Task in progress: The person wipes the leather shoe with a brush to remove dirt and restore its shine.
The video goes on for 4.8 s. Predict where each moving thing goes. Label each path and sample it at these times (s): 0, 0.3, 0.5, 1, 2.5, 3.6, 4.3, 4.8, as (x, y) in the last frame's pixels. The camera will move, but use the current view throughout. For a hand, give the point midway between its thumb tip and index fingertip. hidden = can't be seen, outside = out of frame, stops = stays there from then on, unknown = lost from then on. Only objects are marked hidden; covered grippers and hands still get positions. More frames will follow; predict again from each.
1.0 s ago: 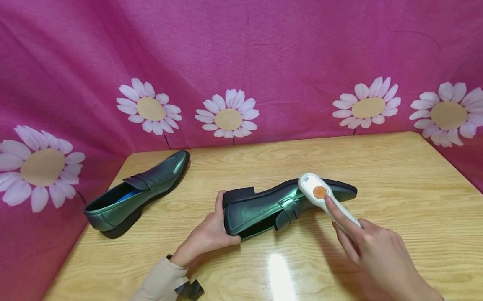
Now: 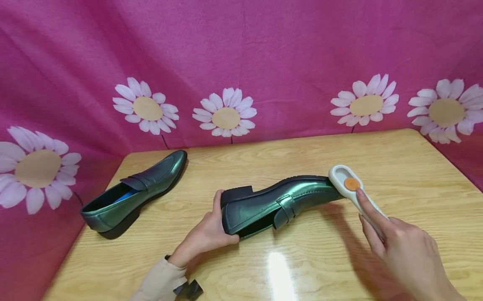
green leather loafer: (279, 206) (279, 205) (279, 205) (279, 205) (277, 180) (243, 202) (163, 206) (163, 207)
white shoe brush with orange button: (357, 193) (364, 194) (362, 197) (373, 196) (379, 200) (361, 208) (356, 211) (357, 211)
left hand: (234, 210) (234, 210) (234, 210) (234, 209) (232, 188) (192, 206) (127, 222) (128, 219)
right hand: (357, 204) (363, 204) (365, 204) (371, 203) (385, 205) (370, 216) stops

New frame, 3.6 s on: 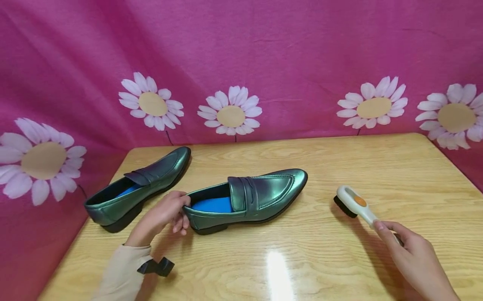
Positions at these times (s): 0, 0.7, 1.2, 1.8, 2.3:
green leather loafer: (245, 201) (166, 202) stops
white shoe brush with orange button: (365, 212) (360, 214) (361, 214) (385, 206) (382, 199)
left hand: (195, 204) (129, 217) (131, 214) (125, 212) (125, 212)
right hand: (375, 220) (371, 222) (372, 222) (391, 215) (385, 206)

